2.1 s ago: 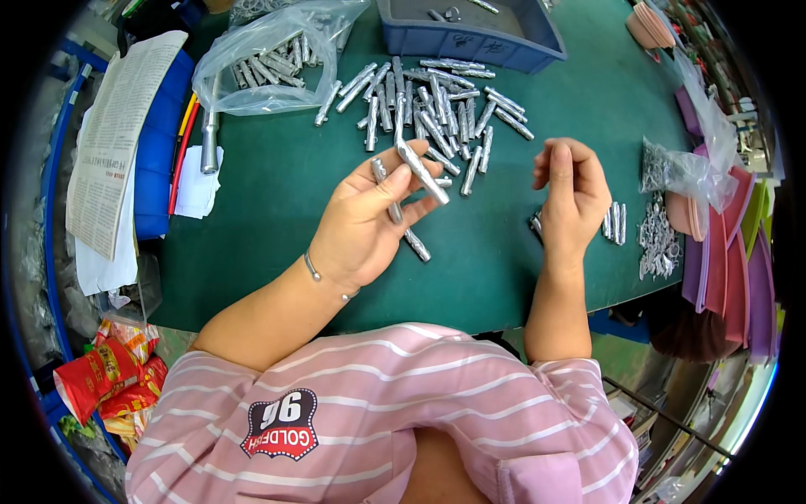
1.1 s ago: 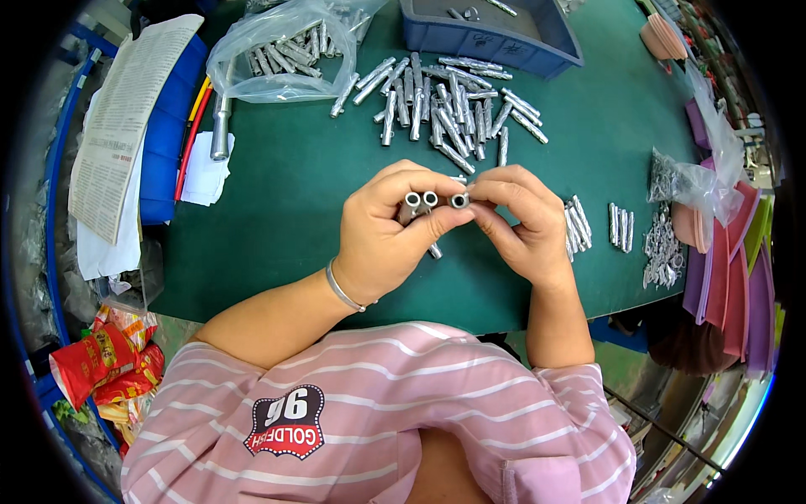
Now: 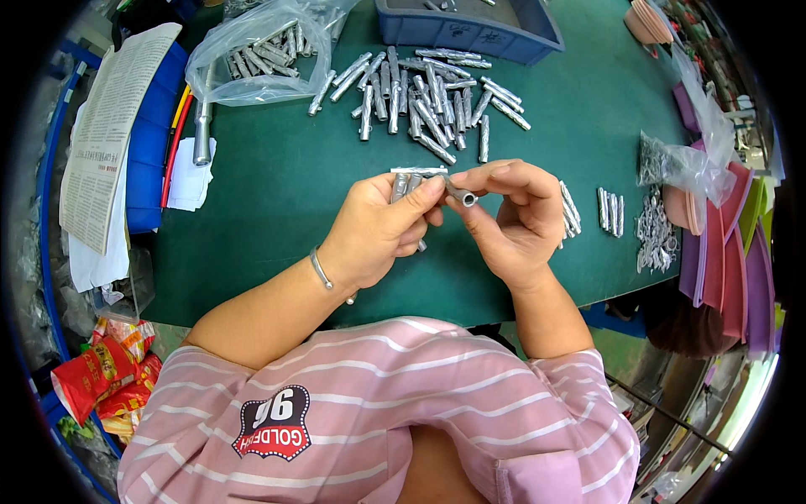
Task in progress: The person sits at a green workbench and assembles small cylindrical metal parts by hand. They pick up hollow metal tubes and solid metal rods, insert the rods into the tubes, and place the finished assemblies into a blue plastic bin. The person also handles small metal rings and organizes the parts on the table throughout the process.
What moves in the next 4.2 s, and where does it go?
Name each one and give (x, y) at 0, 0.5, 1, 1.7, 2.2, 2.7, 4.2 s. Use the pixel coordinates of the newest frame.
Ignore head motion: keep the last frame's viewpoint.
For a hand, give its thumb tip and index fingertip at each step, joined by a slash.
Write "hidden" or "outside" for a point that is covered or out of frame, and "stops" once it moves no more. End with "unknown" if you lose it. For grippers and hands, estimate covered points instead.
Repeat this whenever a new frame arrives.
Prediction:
bunch of metal tubes: (404, 188) (395, 179) (403, 203) (394, 182) (394, 186) (363, 172) (374, 167)
hollow metal tube: (460, 193) (430, 187) (450, 196) hidden hidden hidden hidden
hollow metal tube: (484, 139) (484, 139) (502, 134) (461, 182) (440, 177) (502, 215) hidden
left hand: (433, 177)/(446, 199) (425, 170)/(433, 175) (441, 199)/(451, 180) (430, 173)/(432, 193) (438, 190)/(433, 182) (411, 173)/(405, 160) (416, 167)/(410, 160)
right hand: (460, 201)/(494, 170) (507, 140)/(509, 132) (510, 151)/(514, 146) (459, 186)/(464, 170) (457, 205)/(455, 186) (498, 222)/(512, 186) (523, 123)/(527, 120)

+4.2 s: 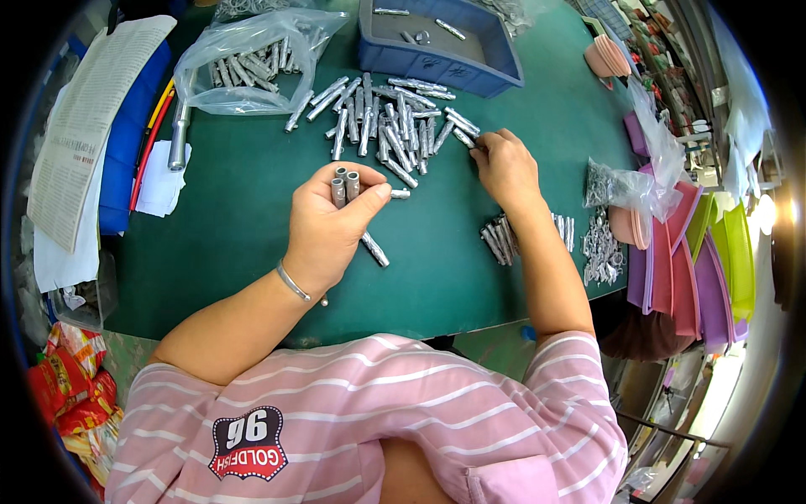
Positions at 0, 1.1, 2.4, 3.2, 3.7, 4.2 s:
bunch of metal tubes: (345, 186) (388, 222) (317, 172) (344, 185) (348, 207) (342, 195)
hollow metal tube: (466, 140) (432, 187) hidden hidden hidden hidden
hollow metal tube: (398, 194) hidden (381, 193) (391, 179) (396, 201) (388, 184)
hollow metal tube: (374, 248) (374, 248) (374, 248) (374, 248) (385, 225) (398, 198)
left hand: (384, 189)/(379, 182) (403, 228)/(411, 213) (348, 151)/(348, 152) (392, 191)/(383, 174) (392, 204)/(390, 186) (389, 196)/(383, 172)
right hand: (479, 152)/(483, 149) (437, 195)/(448, 155) (395, 199)/(395, 188) (414, 190)/(415, 183) (369, 241)/(383, 225) (406, 194)/(407, 166)

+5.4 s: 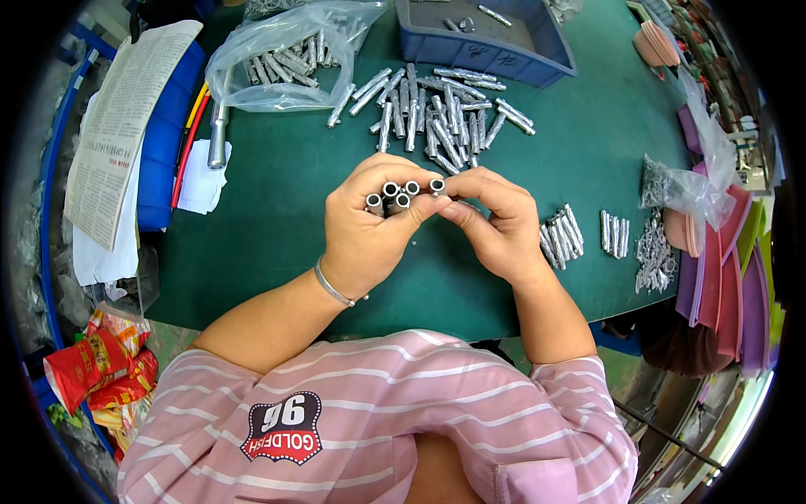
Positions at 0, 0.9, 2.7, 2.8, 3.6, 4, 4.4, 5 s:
bunch of metal tubes: (392, 199) (393, 188) (370, 164) (371, 166) (410, 193) (406, 201) (412, 212) (382, 197)
hollow metal tube: hidden hidden (442, 201) (442, 202) (458, 214) (445, 196) (454, 203) (490, 179)
left hand: (437, 197)/(431, 182) (438, 191)/(432, 176) (409, 150)/(400, 164) (413, 152)/(404, 164) (451, 189)/(446, 204) (448, 205)/(441, 184) (450, 210)/(447, 192) (436, 202)/(419, 182)
right hand: (442, 209)/(442, 194) (444, 212)/(427, 208) (462, 207)/(463, 194) (462, 206)/(462, 193) (460, 213)/(463, 196) (466, 182)/(454, 167) (462, 196)/(458, 181) (484, 194)/(490, 177)

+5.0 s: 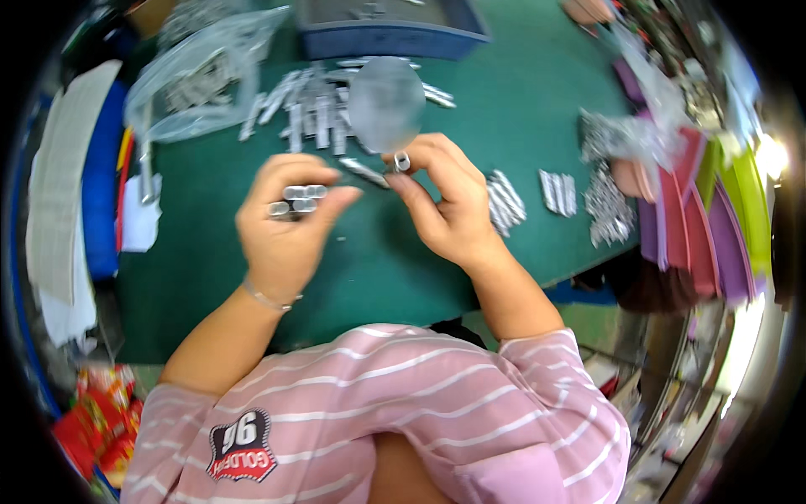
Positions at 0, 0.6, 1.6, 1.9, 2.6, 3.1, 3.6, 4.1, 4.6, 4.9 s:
bunch of metal tubes: (298, 200) (263, 182) (291, 179) (320, 187) (337, 221) (278, 171) (285, 175) (320, 192) (309, 191) (324, 212)
hollow metal tube: (401, 161) (573, 194) hidden hidden hidden hidden hidden hidden hidden hidden
hollow metal tube: (364, 173) (364, 173) (383, 187) (393, 197) (384, 203) (321, 149) (290, 180) hidden hidden hidden
hollow metal tube: hidden hidden hidden hidden hidden hidden (366, 146) (385, 179) (356, 174) (375, 198)
left hand: (354, 194)/(332, 178) (297, 160)/(296, 158) (328, 163)/(322, 163) (356, 177)/(353, 181) (378, 210)/(369, 189) (314, 152)/(327, 138) (297, 142)/(303, 153) (347, 164)/(352, 184) (355, 189)/(346, 167) (366, 207)/(359, 181)
right hand: (404, 178)/(405, 160) (584, 194)/(580, 185) (386, 193)/(381, 178) (396, 200)/(393, 182) (381, 204)/(381, 186) (398, 126)/(395, 121) (376, 158)/(383, 149) (381, 184)/(375, 165) (365, 195)/(368, 174) (368, 192)/(370, 177)

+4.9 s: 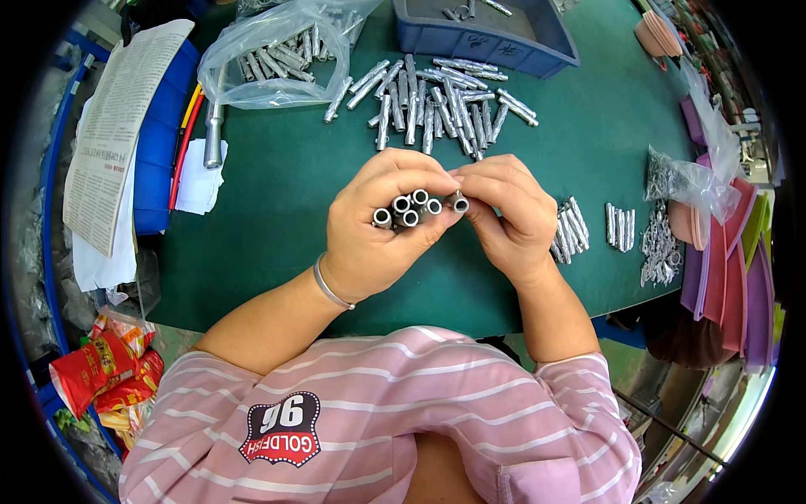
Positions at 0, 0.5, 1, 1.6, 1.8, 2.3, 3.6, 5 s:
bunch of metal tubes: (408, 209) (406, 205) (319, 112) hidden hidden hidden hidden hidden
pile of metal tubes: (441, 102) (441, 102) (441, 102) (441, 102) (436, 102) (422, 159) (433, 183) (430, 172)
left hand: (450, 211)/(449, 184) (445, 205)/(440, 174) (301, 91)/(316, 76) (355, 59)/(347, 42) (407, 87)/(396, 59) (400, 161)/(395, 120) (426, 218)/(393, 114) (392, 241)/(410, 172)
right hand: (451, 197)/(458, 182) (450, 199)/(456, 186) (492, 177)/(486, 176) (506, 99)/(508, 78) (465, 75)/(471, 61) (446, 153)/(441, 130) (410, 138)/(403, 129) (642, 262)/(642, 259)

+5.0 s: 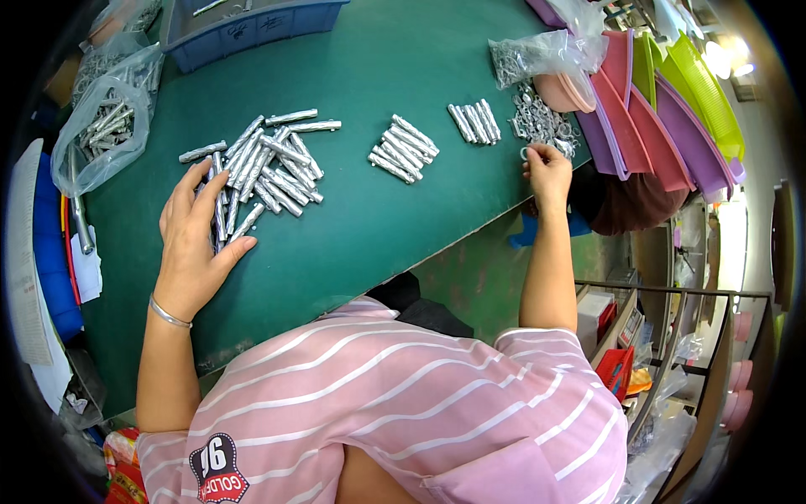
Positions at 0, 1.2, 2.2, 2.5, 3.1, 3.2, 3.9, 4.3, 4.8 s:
small metal ring: (525, 154) (506, 159) stops
hollow metal tube: hidden (342, 181) (251, 226) (247, 222) (260, 221) (264, 211) (266, 216) (226, 211) (247, 235)
left hand: (241, 243)/(223, 173) (242, 221)/(221, 177) (245, 230)/(238, 211) (249, 234)/(231, 218) (263, 245)/(247, 218) (262, 241)/(250, 216) (251, 218)/(258, 218) (227, 214)/(236, 203) (244, 236)/(233, 209)
right hand: (529, 150)/(528, 148) (337, 187)/(333, 167) (304, 173)/(296, 151) (273, 226)/(259, 202) (270, 219)/(262, 204) (276, 211)/(273, 190) (269, 221)/(278, 160) (270, 225)/(243, 222) (266, 205)/(258, 194)

